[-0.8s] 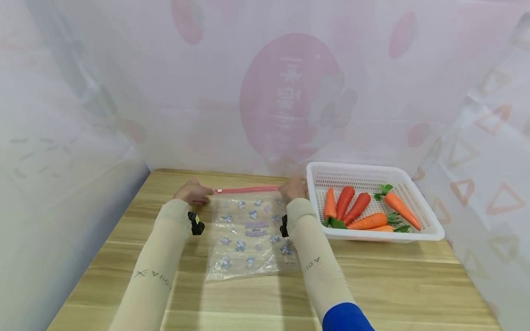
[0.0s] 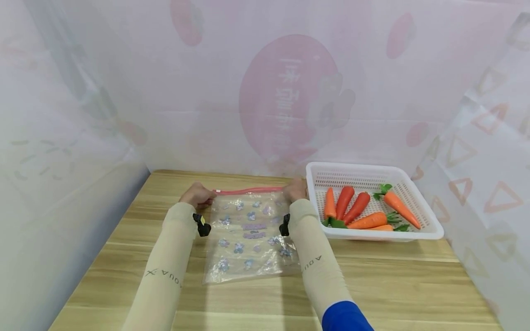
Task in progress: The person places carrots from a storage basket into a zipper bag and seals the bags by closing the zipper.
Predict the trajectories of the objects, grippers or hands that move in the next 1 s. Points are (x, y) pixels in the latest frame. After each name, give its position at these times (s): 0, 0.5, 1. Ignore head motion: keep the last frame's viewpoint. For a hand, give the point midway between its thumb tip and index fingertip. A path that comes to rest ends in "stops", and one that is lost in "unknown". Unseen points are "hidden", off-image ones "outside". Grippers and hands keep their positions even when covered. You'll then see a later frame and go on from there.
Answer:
clear printed zipper bag with red zip: (251, 233) (250, 229) (249, 213)
left hand: (210, 197) (203, 192) (200, 177)
right hand: (281, 192) (279, 186) (278, 167)

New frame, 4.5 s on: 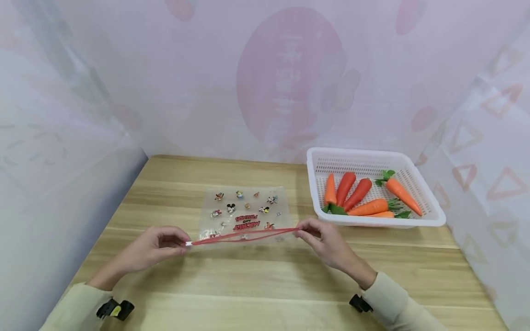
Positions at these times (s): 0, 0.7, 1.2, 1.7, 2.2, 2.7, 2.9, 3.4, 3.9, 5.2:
left hand: (182, 248) (229, 239) (243, 243) (247, 240) (254, 238) (248, 228) (244, 223) (231, 221) (227, 224) (235, 215)
right hand: (288, 234) (288, 234) (287, 233) (280, 251) (265, 250) (274, 248) (279, 242) (288, 234) (289, 231) (278, 234)

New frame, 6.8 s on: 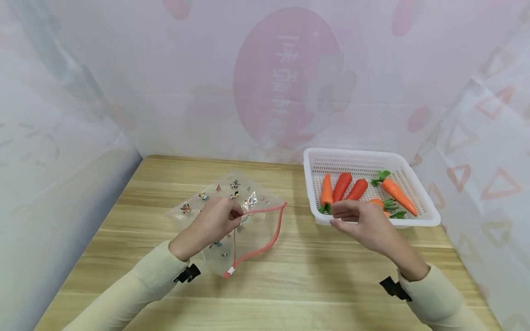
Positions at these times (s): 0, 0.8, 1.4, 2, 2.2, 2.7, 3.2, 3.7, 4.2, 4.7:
orange carrot with green leaves: (327, 190) (327, 190) (327, 190) (326, 191) (326, 190) (329, 187) (330, 183) (333, 181) (337, 182) (334, 190)
right hand: (322, 218) (323, 199) (323, 202) (317, 202) (318, 202) (325, 196) (328, 193) (333, 190) (337, 193) (340, 200)

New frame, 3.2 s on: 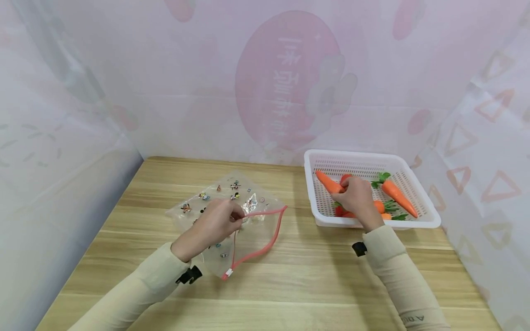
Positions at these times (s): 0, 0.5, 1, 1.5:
right hand: (328, 195) (334, 192) (338, 195) (341, 202)

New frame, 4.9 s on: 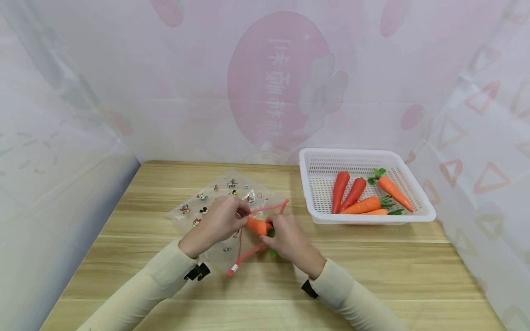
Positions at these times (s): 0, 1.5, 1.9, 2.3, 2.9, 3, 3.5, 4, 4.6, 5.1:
right hand: (256, 233) (274, 229) (301, 223) (333, 222) (371, 213) (378, 212) (396, 204) (398, 202) (394, 203) (391, 198)

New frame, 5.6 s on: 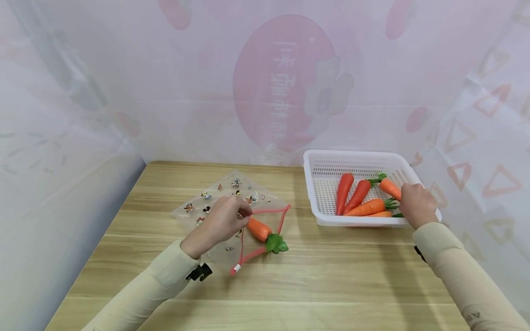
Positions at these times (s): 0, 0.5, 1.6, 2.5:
orange carrot with green leaves: (396, 191) (396, 189) (389, 184) (367, 183)
right hand: (397, 202) (397, 202) (393, 198) (373, 197)

